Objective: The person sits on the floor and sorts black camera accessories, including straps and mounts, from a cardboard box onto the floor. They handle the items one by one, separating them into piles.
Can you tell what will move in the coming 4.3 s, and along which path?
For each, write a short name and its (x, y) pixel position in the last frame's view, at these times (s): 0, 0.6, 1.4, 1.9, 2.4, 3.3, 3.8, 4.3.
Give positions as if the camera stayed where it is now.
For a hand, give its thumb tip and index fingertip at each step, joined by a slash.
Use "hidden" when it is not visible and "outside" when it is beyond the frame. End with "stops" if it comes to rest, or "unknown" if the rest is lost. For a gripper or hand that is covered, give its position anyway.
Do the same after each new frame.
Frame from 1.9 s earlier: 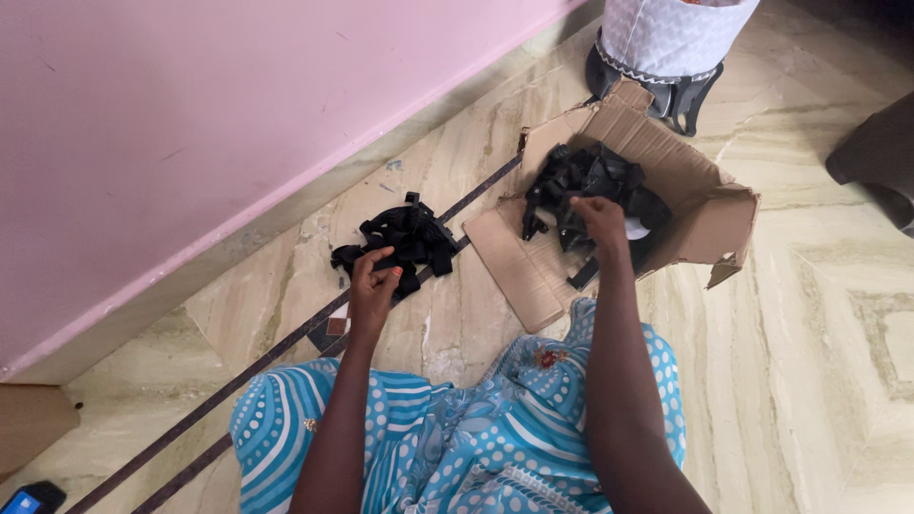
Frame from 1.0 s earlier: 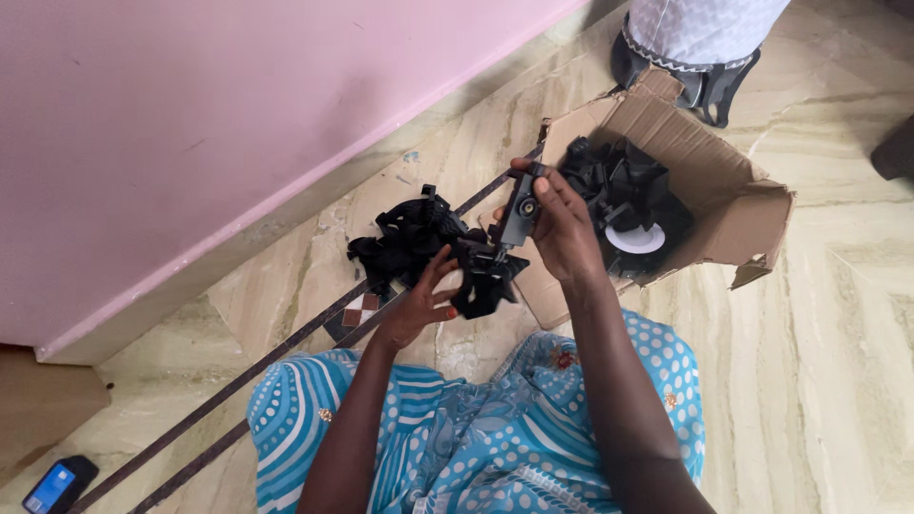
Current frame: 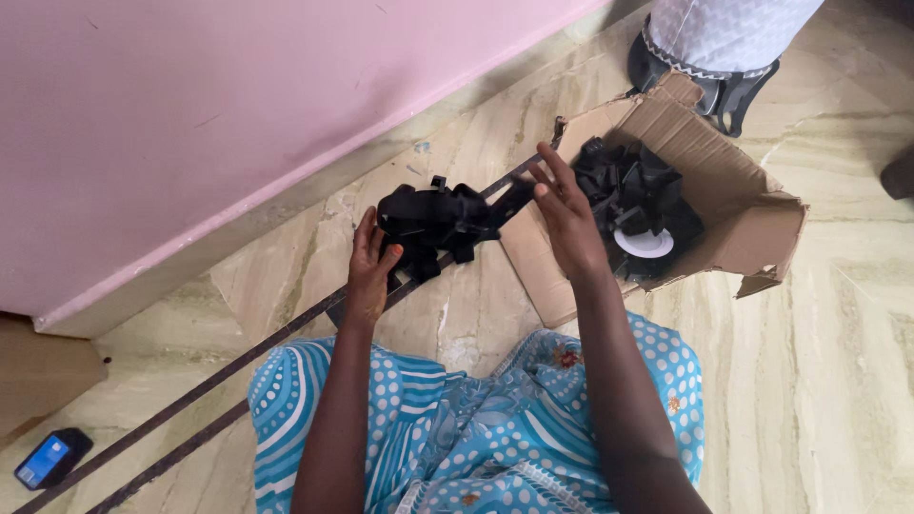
black head strap with phone clamp: (454, 214) (448, 288) stops
short black strap: hidden (583, 251) (537, 245) (436, 265) (397, 247) hidden hidden hidden
black head strap with mount: hidden hidden hidden hidden hidden (623, 205) (632, 195) (591, 244)
left hand: (397, 249)/(374, 217) (406, 250)/(393, 230) (412, 251)/(407, 233) (407, 253)/(433, 229) (395, 245)/(375, 218) (404, 249)/(394, 232) (406, 252)/(400, 236) (411, 251)/(410, 240)
right hand: (544, 186)/(546, 151) (585, 220)/(586, 213) (561, 218)/(556, 230) (465, 256)/(457, 249) (567, 188)/(560, 178) (616, 208)/(624, 207) (669, 194)/(675, 184) (572, 244)/(574, 248)

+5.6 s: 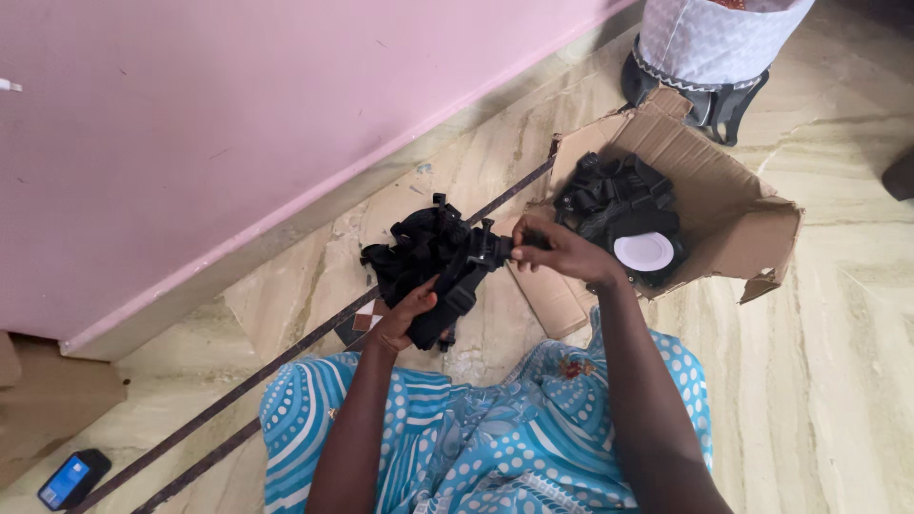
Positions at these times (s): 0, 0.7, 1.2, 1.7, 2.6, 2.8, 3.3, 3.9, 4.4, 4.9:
black head strap with mount: (457, 283) (440, 246) (415, 248) stops
black forked plastic clip: hidden hidden hidden hidden hidden (582, 234) (433, 272) (378, 274) (330, 275) (330, 275)
round white LED light: (644, 251) (644, 251) (644, 251) (644, 251) (644, 251) (644, 251) (644, 251) (638, 244) (642, 244) (523, 242)
left hand: (431, 289)/(455, 274) (398, 264)/(393, 257) (374, 258)/(355, 238) (397, 264)/(394, 249) (401, 263)/(403, 252) (403, 262)/(405, 252) (436, 278)/(437, 253) (398, 257)/(388, 237) (406, 263)/(404, 250) (430, 268)/(432, 251)
right hand: (515, 255)/(517, 247) (552, 246)/(545, 220) (570, 215)/(572, 193) (563, 244)/(564, 231) (570, 244)/(572, 238) (579, 226)/(594, 227) (450, 278)/(447, 264) (614, 249)/(619, 241) (606, 254)/(614, 244) (556, 241)/(540, 229)

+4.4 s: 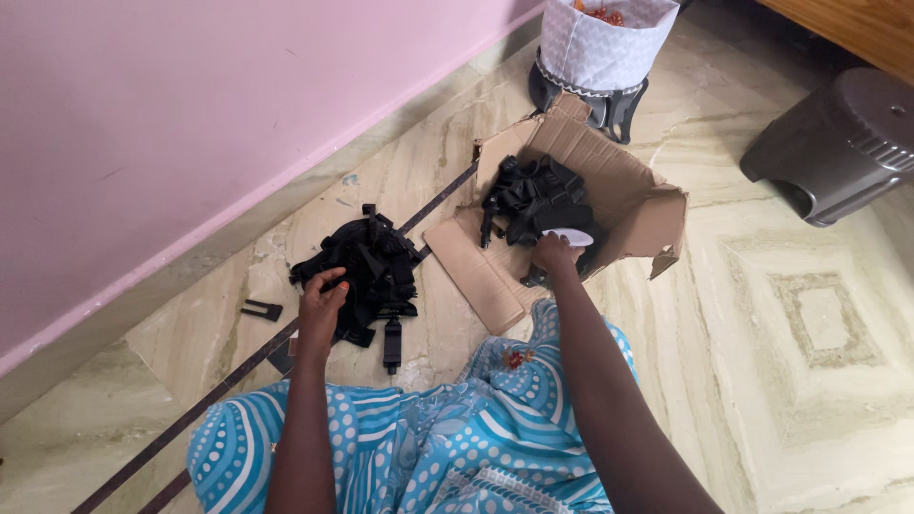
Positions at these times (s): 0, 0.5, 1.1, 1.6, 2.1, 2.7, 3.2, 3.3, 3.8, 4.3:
round white LED light: (567, 238) (462, 250) (411, 279) (393, 275) (313, 267) (296, 242) stops
black strap with wavy grip: hidden hidden hidden hidden hidden (559, 229) (587, 194) (600, 176) (455, 223) (319, 290)
left hand: (344, 285)/(340, 271) (370, 286)/(371, 268) (388, 294)/(393, 287) (361, 287)/(359, 281) (317, 284)/(285, 276) (332, 277)/(312, 267) (335, 279)/(320, 269) (338, 279)/(324, 268) (399, 305)/(369, 257) (313, 296)/(302, 266)
right hand: (536, 251)/(542, 241) (491, 245)/(475, 234) (456, 265)/(433, 255) (490, 237)/(469, 223) (571, 192)/(567, 181) (520, 227)/(528, 214) (619, 162)/(616, 156) (654, 162)/(643, 149) (473, 233)/(449, 214) (490, 214)/(479, 202)

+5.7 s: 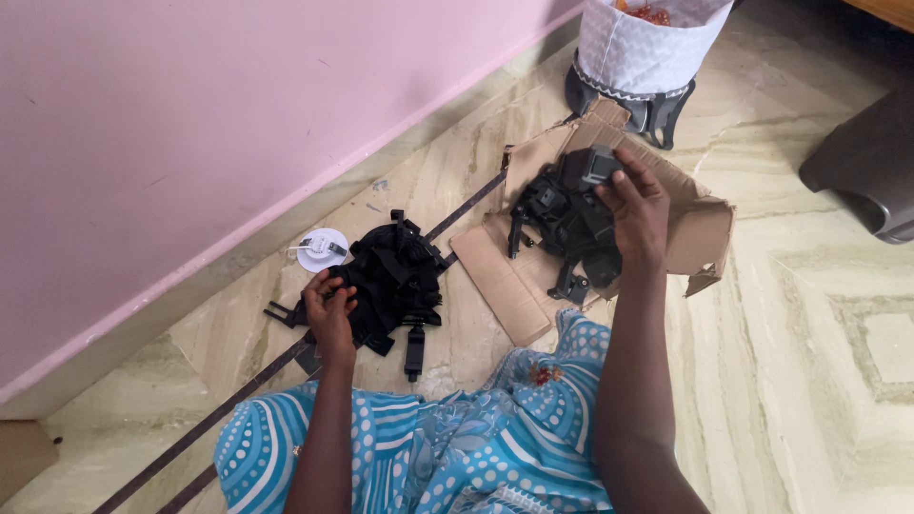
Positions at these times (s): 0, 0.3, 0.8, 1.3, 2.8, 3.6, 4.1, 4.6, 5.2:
black strap with square mount: (593, 170) (501, 219) (346, 273) (306, 290) (309, 297) (309, 297) (309, 297) hidden hidden
black head strap with phone clamp: hidden hidden (537, 212) (537, 212) (537, 220) (622, 139) (605, 154) (355, 291) (346, 301)
left hand: (343, 289)/(327, 272) (374, 289)/(368, 268) (339, 279)/(340, 277) (363, 297)/(342, 271) (374, 298)/(367, 283) (378, 301)/(372, 287) (380, 296)/(376, 282) (290, 286)/(307, 259) (327, 292)/(298, 277)
right hand: (617, 176)/(617, 156) (533, 197)/(527, 177) (444, 247)/(431, 234) (544, 223)/(543, 211) (512, 257)/(512, 237) (639, 172)/(667, 144) (623, 172)/(645, 139) (407, 298)/(381, 274) (506, 210)/(492, 191)

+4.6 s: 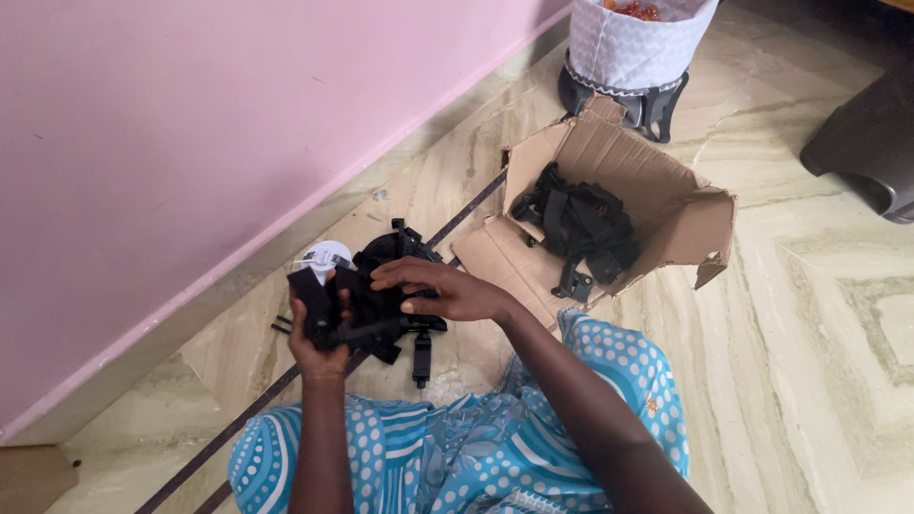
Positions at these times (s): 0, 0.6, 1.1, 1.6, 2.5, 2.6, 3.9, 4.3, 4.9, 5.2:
black head strap with phone clamp: (347, 306) (346, 314) (338, 312) (337, 336) stops
small black strap piece: hidden hidden hidden (574, 225) (565, 215) (563, 195) (312, 311) hidden hidden hidden
black harness strap with clamp: hidden hidden hidden hidden hidden hidden (551, 207) (548, 213) (568, 217) (592, 201)
left hand: (288, 304)/(303, 276) (325, 307)/(296, 294) (338, 306)/(313, 287) (349, 310)/(338, 298) (350, 308)/(344, 299) (351, 306)/(344, 296) (329, 311)/(308, 282) (338, 309)/(326, 290) (343, 309)/(336, 294) (346, 309)/(340, 295)
right hand: (402, 308)/(375, 286) (495, 215)/(480, 197) (582, 234)/(600, 211) (571, 249)/(583, 233) (575, 203)/(576, 196) (582, 192)/(580, 186) (531, 239)/(538, 220) (539, 229)/(547, 209) (584, 194)/(584, 180) (621, 172)/(625, 150)

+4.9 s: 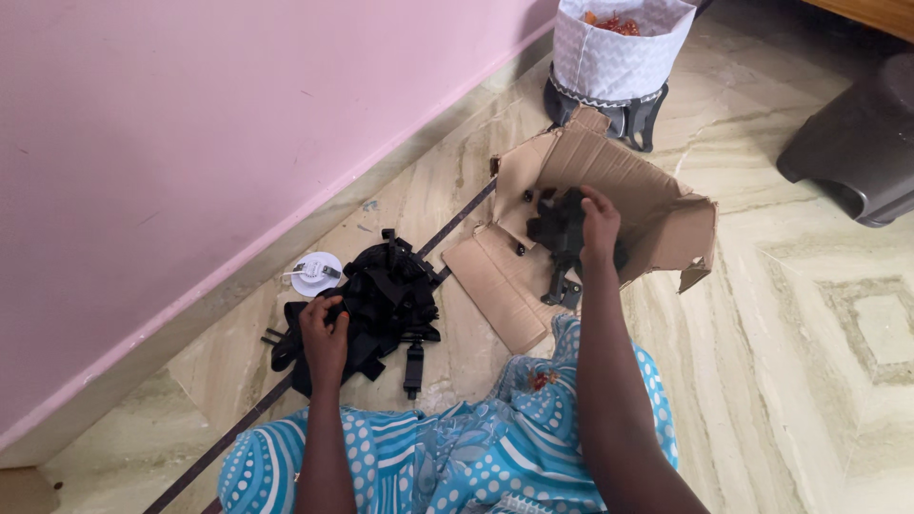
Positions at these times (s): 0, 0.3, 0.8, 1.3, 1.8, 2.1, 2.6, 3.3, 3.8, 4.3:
black harness strap with clamp: (568, 224) (593, 208) (559, 201) (359, 306) (290, 297) (286, 323) (261, 362) stops
black phone clamp mount: (561, 288) (561, 288) (561, 288) (561, 288) (561, 288) (561, 288) (566, 284) (571, 279) (522, 277) (480, 292)
left hand: (346, 313)/(339, 298) (349, 313)/(344, 299) (362, 314)/(349, 294) (390, 317)/(358, 285) (307, 306)/(266, 295) (280, 313)/(269, 308) (270, 313)/(216, 318) (305, 309)/(281, 298) (314, 309)/(302, 297) (398, 315)/(392, 292)
right hand: (584, 201)/(585, 188) (622, 180)/(625, 159) (576, 184)/(581, 158) (370, 324)/(349, 289) (491, 222)/(486, 193) (544, 264)/(545, 254) (537, 291)/(545, 289) (532, 287)/(541, 283) (514, 261)/(517, 267) (474, 262)/(477, 279)

